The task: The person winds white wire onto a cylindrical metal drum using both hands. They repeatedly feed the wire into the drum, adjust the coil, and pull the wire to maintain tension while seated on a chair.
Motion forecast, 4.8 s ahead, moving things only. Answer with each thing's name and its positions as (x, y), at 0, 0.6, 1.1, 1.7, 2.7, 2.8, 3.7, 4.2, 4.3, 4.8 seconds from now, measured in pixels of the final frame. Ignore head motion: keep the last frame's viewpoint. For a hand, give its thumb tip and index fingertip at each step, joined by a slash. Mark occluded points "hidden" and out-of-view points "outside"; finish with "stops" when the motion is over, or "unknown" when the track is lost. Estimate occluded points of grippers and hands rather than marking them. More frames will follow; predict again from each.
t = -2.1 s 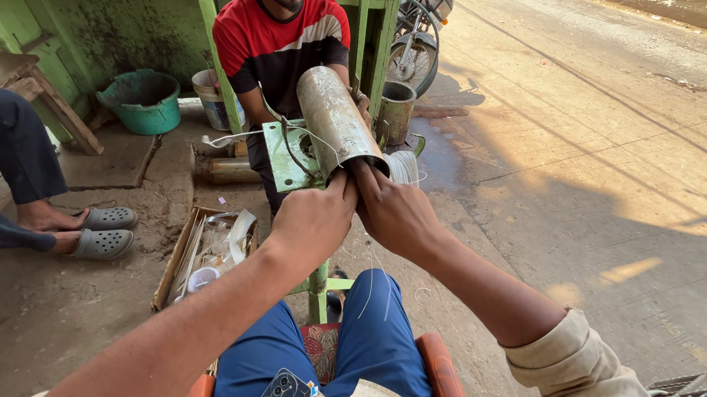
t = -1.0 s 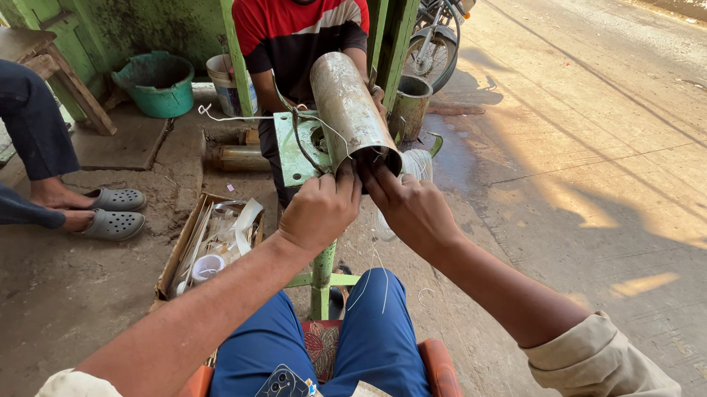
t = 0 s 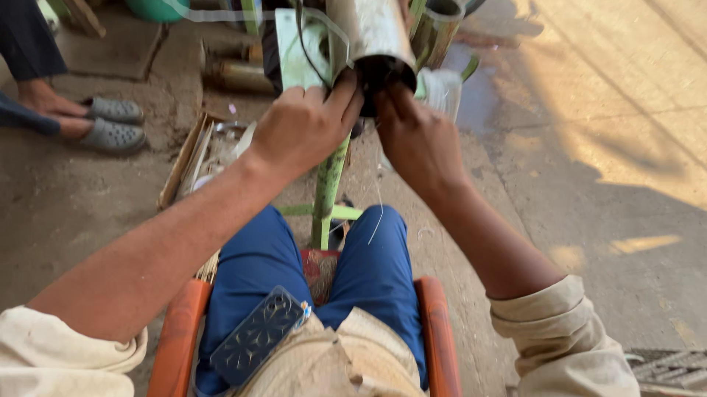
cylindrical metal drum: (370, 39) (360, 15) stops
small thin metal tool: hidden hidden hidden (350, 247) (344, 251) (344, 248) (373, 229) (366, 222) stops
left hand: (339, 107)/(350, 86) (285, 258)/(283, 250) (283, 259)/(282, 251) (305, 257)/(306, 254) (323, 270)/(323, 272) (321, 271)/(321, 269) (364, 241)/(361, 234) (379, 129)/(367, 75) (388, 124)/(365, 67) (400, 125)/(366, 65)
right hand: (383, 114)/(379, 89) (317, 282)/(318, 276) (317, 282)/(315, 273) (349, 250)/(352, 246) (359, 250)/(362, 251) (362, 246)/(364, 248) (375, 234)/(379, 237) (371, 227)/(373, 229) stops

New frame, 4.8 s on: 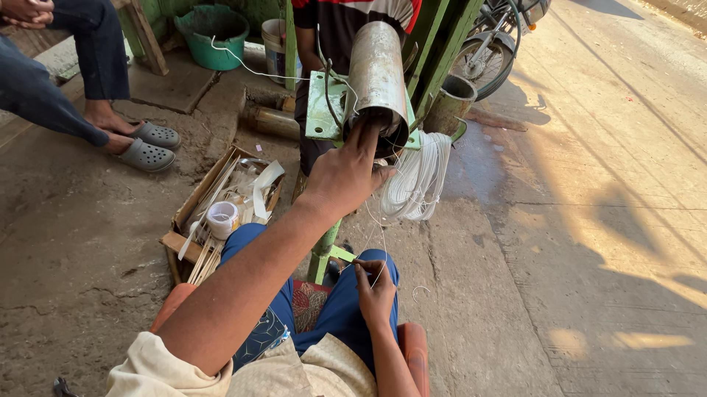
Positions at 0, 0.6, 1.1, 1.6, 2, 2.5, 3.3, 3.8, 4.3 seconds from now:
cylindrical metal drum: (377, 84) (377, 84) (377, 84) (377, 84) (377, 84) (377, 84) (361, 77) (352, 78) (353, 75)
small thin metal tool: (356, 260) (345, 263) (339, 264) (342, 265) (336, 273) (380, 286) hidden hidden hidden
left hand: (393, 169)/(371, 118) (390, 128)/(382, 123) (369, 173)/(356, 156) (387, 127)/(375, 124) (387, 116)/(382, 117) (343, 193)/(344, 180) (361, 177)/(354, 173) (353, 177)/(349, 177) (340, 182)/(340, 179)
right hand: (359, 265)/(361, 266) (351, 267)/(354, 267) (345, 269)/(348, 269) (346, 269)/(350, 269) (339, 277)/(342, 275) (397, 289)/(394, 277) (362, 118)/(360, 115) (365, 119)/(360, 115) (363, 135)/(351, 111)

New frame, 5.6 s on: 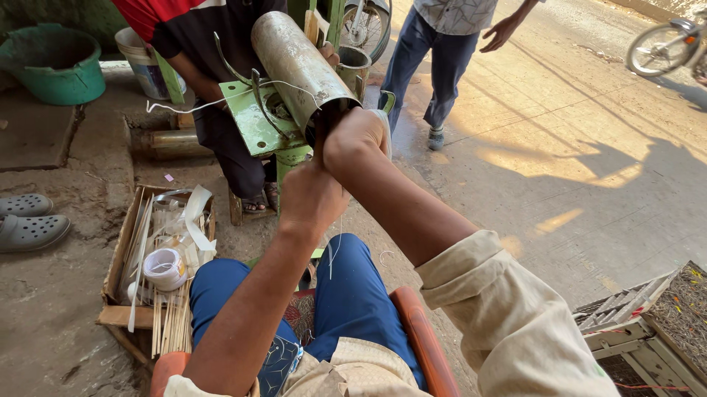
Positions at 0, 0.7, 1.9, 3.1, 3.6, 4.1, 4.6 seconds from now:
cylindrical metal drum: (304, 73) (327, 69) (332, 70) (317, 71) (328, 65) (315, 31) (302, 38)
small thin metal tool: hidden (356, 182) (379, 126) hidden hidden hidden hidden
left hand: (343, 181)/(331, 175) (358, 194)/(351, 167) (325, 146)/(324, 115) (321, 173)/(321, 138) (321, 183)/(333, 141) (383, 48)/(359, 54) (376, 53)/(350, 97)
right hand: (347, 157)/(347, 143) (361, 193)/(363, 171) (394, 153)/(400, 145) (325, 124)/(328, 113) (349, 121)/(349, 112) (327, 131)/(325, 116) (315, 136)/(314, 134)

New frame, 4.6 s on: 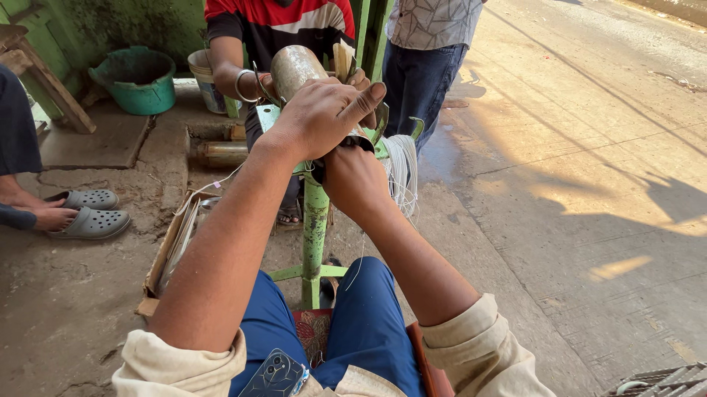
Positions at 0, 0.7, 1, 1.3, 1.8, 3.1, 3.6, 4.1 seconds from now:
cylindrical metal drum: (303, 73) (322, 78) (326, 79) (323, 78) (309, 81) (333, 107) (314, 104) (323, 102)
green swivel cradle plate with hooks: (268, 117) (268, 117) (268, 117) (268, 117) (268, 117) (291, 147) (348, 146) (286, 132)
coil of white wire: (402, 171) (402, 171) (402, 171) (402, 171) (402, 171) (402, 171) (277, 87) (253, 130)
left hand: (378, 89)/(359, 128) (375, 87)/(365, 129) (375, 89)/(367, 131) (376, 92)/(367, 133) (395, 94)/(384, 117) (262, 105)/(269, 97) (360, 204)/(351, 172) (299, 178)/(314, 156)
right hand: (324, 165)/(323, 162) (334, 202)/(324, 152) (330, 196)/(326, 147) (324, 187)/(320, 158) (341, 230)/(332, 184) (414, 324)/(421, 307) (404, 317)/(407, 303) (335, 194)/(340, 156)

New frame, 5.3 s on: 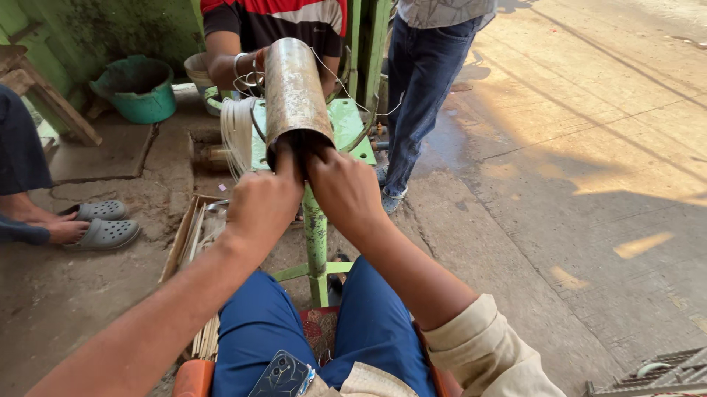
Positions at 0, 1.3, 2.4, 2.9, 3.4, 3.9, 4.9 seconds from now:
cylindrical metal drum: (296, 97) (330, 96) (307, 95) (313, 91) (323, 92) stops
green swivel cradle plate with hooks: (345, 130) (339, 153) (281, 136) stops
coil of white wire: (237, 135) (386, 158) (390, 176) stops
left hand: (272, 189)/(267, 181) (340, 117)/(325, 102) (298, 177)/(307, 161) (326, 172)/(329, 160) (333, 182)/(340, 134) (346, 169)/(343, 138) (351, 170)/(344, 139)
right hand: (316, 171)/(315, 166) (399, 303)/(395, 294) (332, 161)/(325, 139) (346, 148)/(341, 128) (416, 266)/(423, 256) (396, 255)/(404, 249) (385, 266)/(392, 255)

